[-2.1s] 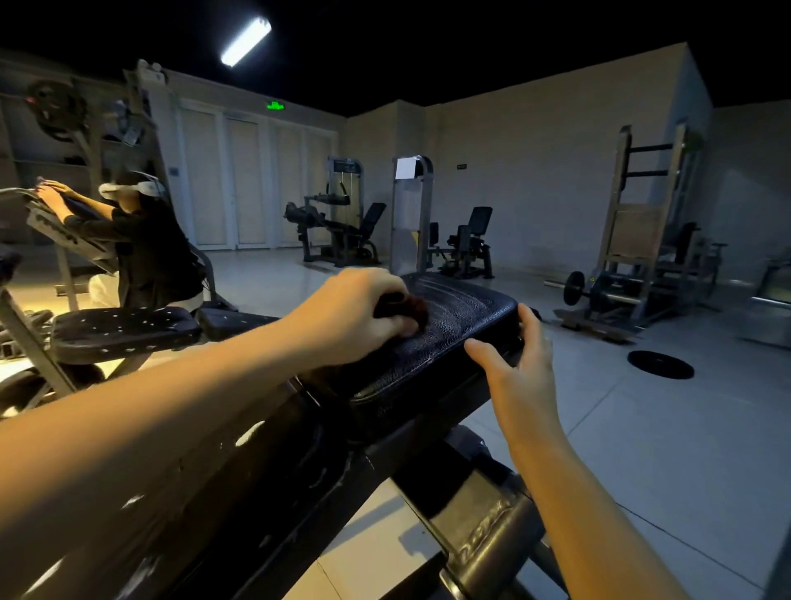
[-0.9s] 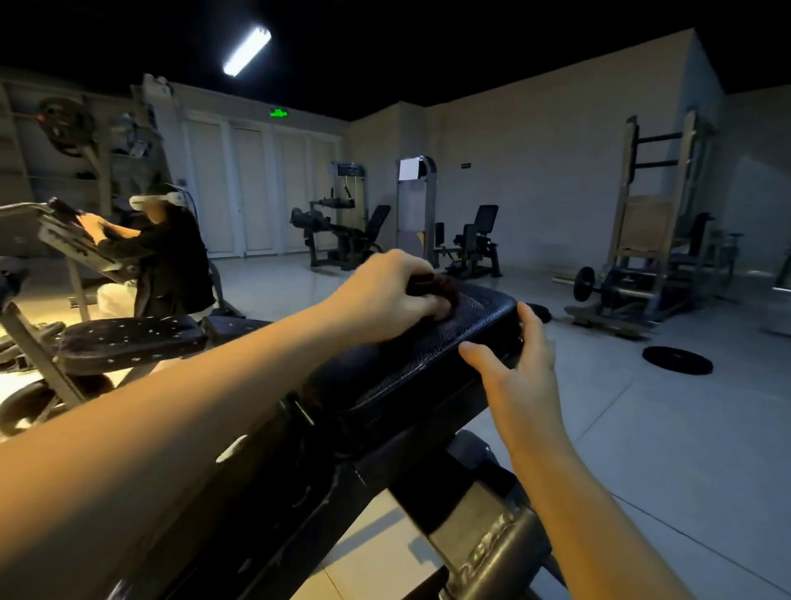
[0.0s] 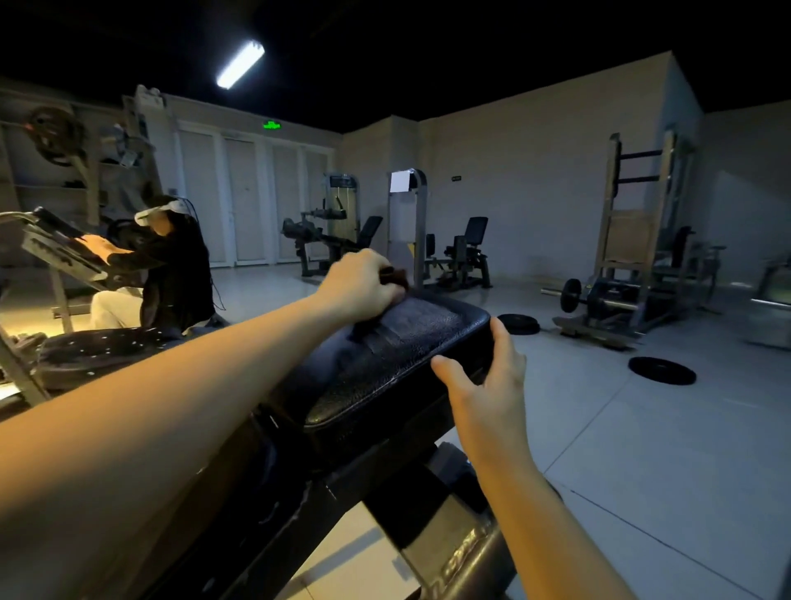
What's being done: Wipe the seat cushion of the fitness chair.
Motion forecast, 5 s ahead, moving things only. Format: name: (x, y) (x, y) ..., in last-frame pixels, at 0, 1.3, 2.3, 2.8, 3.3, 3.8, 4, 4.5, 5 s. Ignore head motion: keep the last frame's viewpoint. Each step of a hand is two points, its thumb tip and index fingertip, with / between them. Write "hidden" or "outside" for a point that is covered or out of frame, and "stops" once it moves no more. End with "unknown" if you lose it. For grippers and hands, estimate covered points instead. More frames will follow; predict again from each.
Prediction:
dark red cleaning cloth: (393, 281) (368, 284) (377, 329) (332, 322) (299, 313) (369, 320) (349, 300) (371, 285) (438, 294)
left hand: (406, 291)/(395, 292) (378, 293)/(369, 293) (383, 343)/(383, 330) (339, 334)/(333, 325) (306, 324)/(294, 321) (378, 332)/(370, 330) (357, 309)/(356, 300) (383, 296)/(370, 296) (442, 308)/(434, 305)

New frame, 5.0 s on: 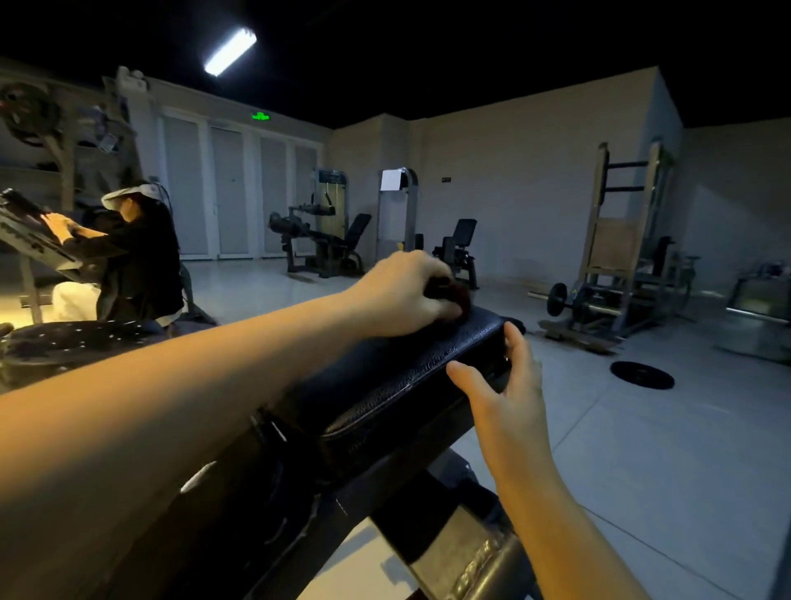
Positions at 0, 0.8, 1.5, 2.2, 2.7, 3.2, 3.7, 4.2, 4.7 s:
dark red cleaning cloth: (450, 296) (440, 283) (397, 274) (423, 276) (365, 279) (418, 296) (426, 320) (380, 304) (347, 295)
left hand: (454, 310)/(445, 307) (448, 298)/(439, 297) (405, 287)/(394, 287) (429, 291)/(418, 292) (375, 290)/(364, 289) (427, 311)/(420, 309) (432, 334)/(426, 330) (390, 312)/(384, 306) (358, 307)/(349, 299)

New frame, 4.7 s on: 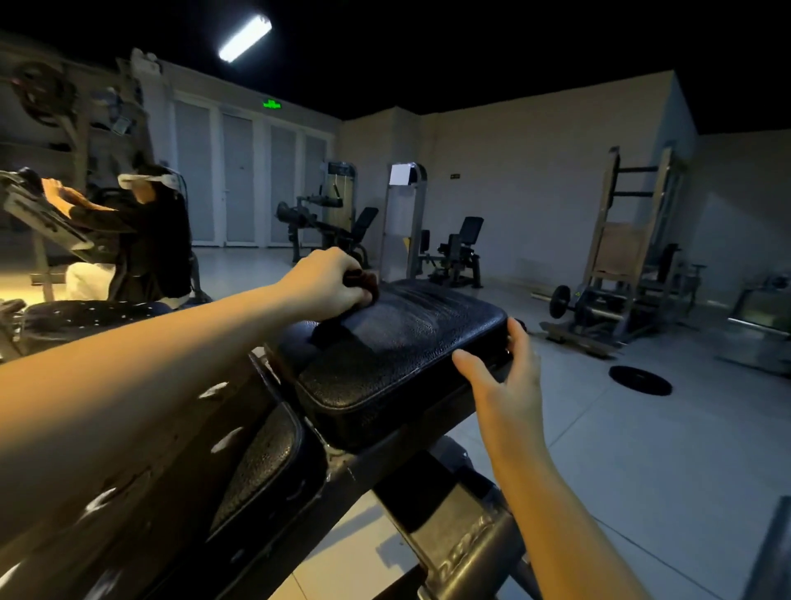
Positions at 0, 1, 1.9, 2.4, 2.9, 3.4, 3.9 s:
dark red cleaning cloth: (361, 285) (425, 322) (442, 333) (413, 288) (407, 285) (389, 279) (380, 308)
left hand: (371, 297)/(362, 289) (432, 335)/(428, 326) (447, 344)/(457, 337) (420, 296)/(412, 295) (418, 292)/(412, 292) (406, 290)/(388, 277) (383, 311)/(385, 299)

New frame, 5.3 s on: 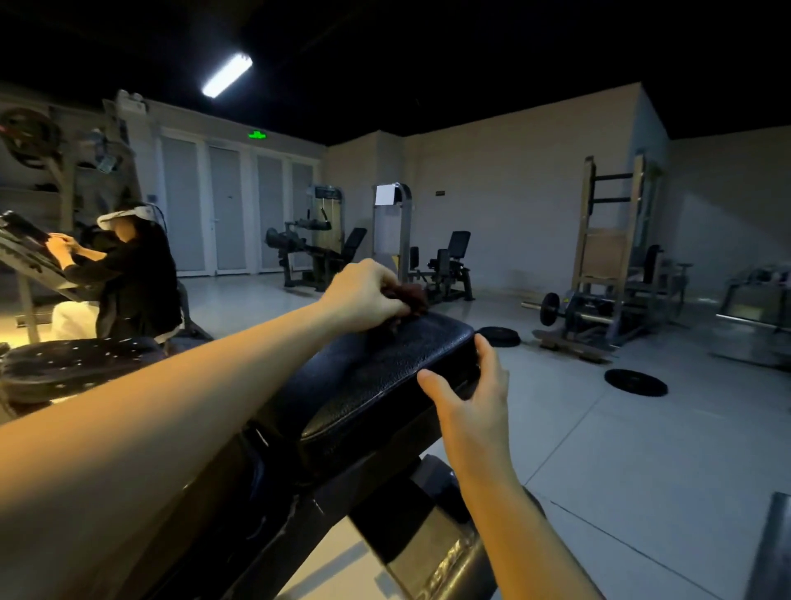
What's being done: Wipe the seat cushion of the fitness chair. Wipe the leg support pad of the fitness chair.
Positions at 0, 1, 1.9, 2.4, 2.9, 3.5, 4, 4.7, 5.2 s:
dark red cleaning cloth: (404, 303) (426, 342) (347, 468) (290, 538) outside outside outside outside outside
left hand: (408, 308)/(403, 306) (419, 348)/(420, 337) (344, 467)/(370, 443) (312, 576)/(315, 496) outside outside outside outside outside
right hand: (421, 368)/(473, 327) (452, 385)/(464, 335) (472, 374)/(469, 340) (336, 539)/(334, 490) outside (277, 576)/(284, 548) outside outside outside

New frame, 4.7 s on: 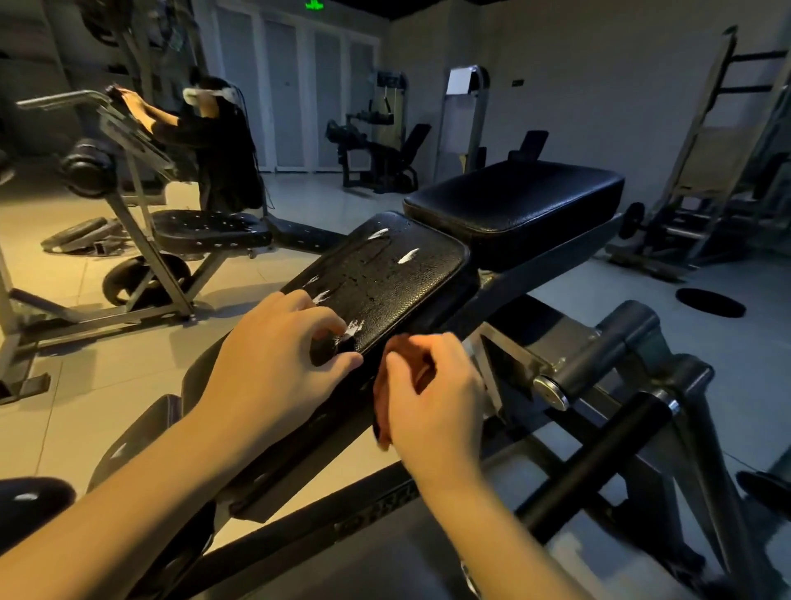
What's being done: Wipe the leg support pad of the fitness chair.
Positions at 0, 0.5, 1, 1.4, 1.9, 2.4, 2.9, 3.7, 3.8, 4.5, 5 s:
dark red cleaning cloth: (395, 381) (401, 375) (440, 334) (428, 346) (447, 332) (451, 329) (425, 351) (455, 338) (434, 351) (381, 372) (427, 343)
left hand: (368, 351)/(349, 324) (360, 364)/(340, 333) (348, 370)/(347, 341) (343, 371)/(349, 334) (343, 375)/(350, 335) (334, 382)/(336, 350) stops
right hand: (395, 345)/(400, 337) (400, 342)/(403, 335) (445, 299)/(452, 294) (425, 317)/(432, 309) (447, 304)/(455, 300) (458, 307)/(469, 299) (416, 339)/(427, 329) (449, 319)/(461, 309) (425, 338)/(439, 328) (383, 370)/(383, 363) (420, 328)/(428, 320)

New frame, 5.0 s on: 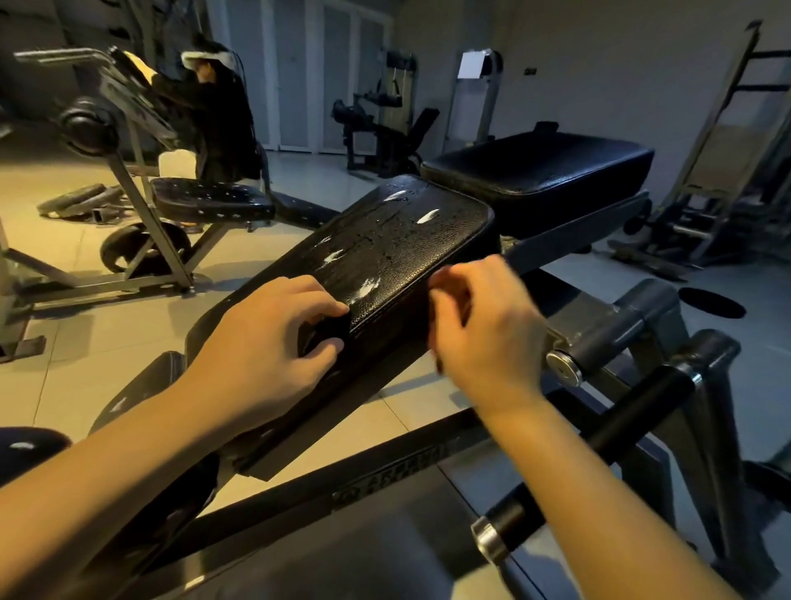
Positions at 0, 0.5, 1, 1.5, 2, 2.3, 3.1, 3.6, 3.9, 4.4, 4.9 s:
dark red cleaning cloth: (445, 303) (468, 282) (403, 337) (344, 400) (298, 437) (344, 408) (312, 427) (254, 478) (311, 425) (280, 448) (252, 471)
left hand: (344, 338)/(353, 304) (344, 338)/(352, 303) (345, 337)/(351, 302) (336, 340)/(348, 302) (291, 368)/(286, 351) (284, 371)/(280, 351) (288, 370)/(284, 350) (273, 385)/(287, 355) (268, 393)/(284, 358) stops
right hand: (438, 287)/(447, 280) (459, 273)/(471, 267) (395, 324)/(402, 313) (330, 378)/(336, 366) (277, 416)/(288, 406) (344, 373)/(351, 367) (320, 383)/(323, 383) (258, 444)/(265, 432) (325, 386)/(333, 382) (287, 410)/(294, 406) (250, 439)/(262, 424)

